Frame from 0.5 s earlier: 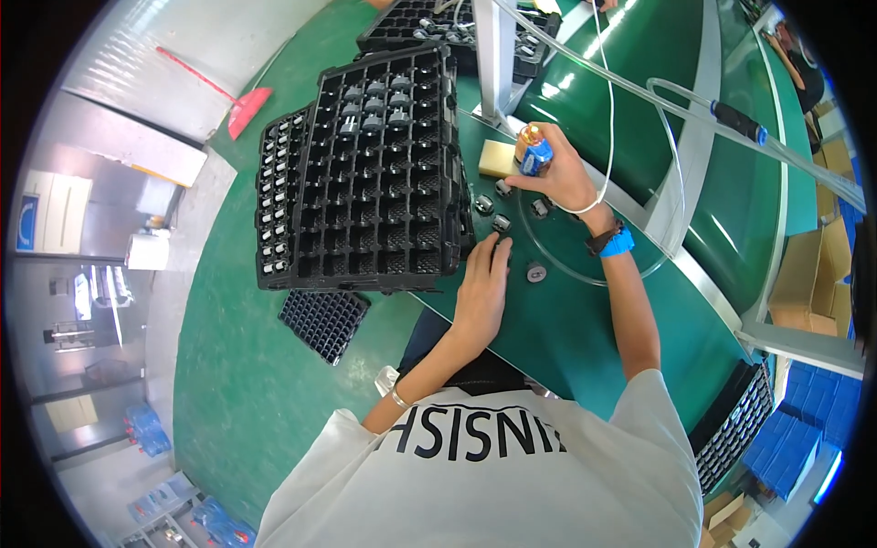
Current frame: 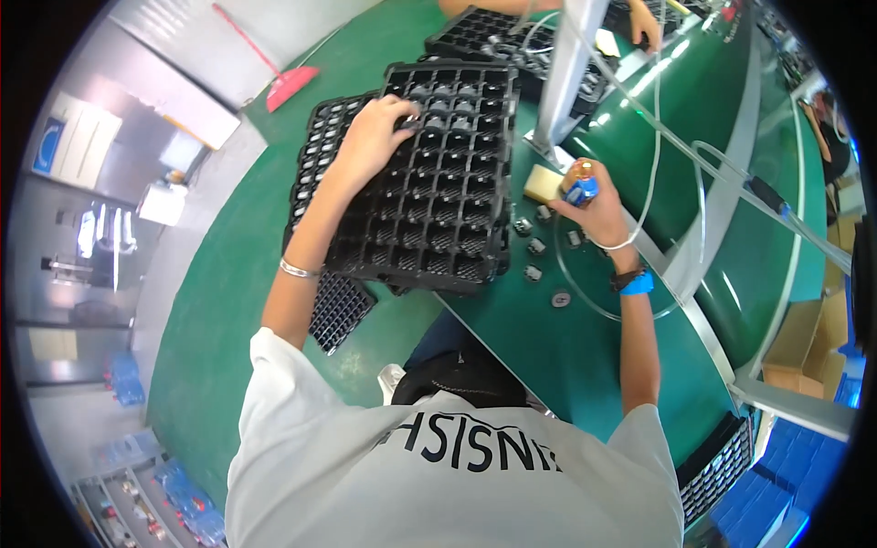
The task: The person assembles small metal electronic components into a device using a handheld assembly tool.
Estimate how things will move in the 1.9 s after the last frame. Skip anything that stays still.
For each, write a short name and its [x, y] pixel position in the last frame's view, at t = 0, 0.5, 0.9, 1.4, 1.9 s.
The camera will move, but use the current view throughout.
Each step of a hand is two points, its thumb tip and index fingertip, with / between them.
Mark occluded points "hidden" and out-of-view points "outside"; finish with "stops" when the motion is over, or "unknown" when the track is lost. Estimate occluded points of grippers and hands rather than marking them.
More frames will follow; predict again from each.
blue and copper handheld assembly tool: [582, 185] [661, 146] [638, 154] [567, 223] [566, 225]
small metal electronic component: [407, 121] [409, 139] [504, 237] [528, 254] [531, 254]
left hand: [409, 129]/[415, 114] [400, 136]/[410, 125] [502, 253]/[501, 218] [520, 266]/[526, 238] [526, 270]/[529, 238]
right hand: [556, 203]/[578, 165] [645, 140]/[659, 138] [635, 146]/[634, 145] [572, 204]/[537, 203] [571, 205]/[537, 206]

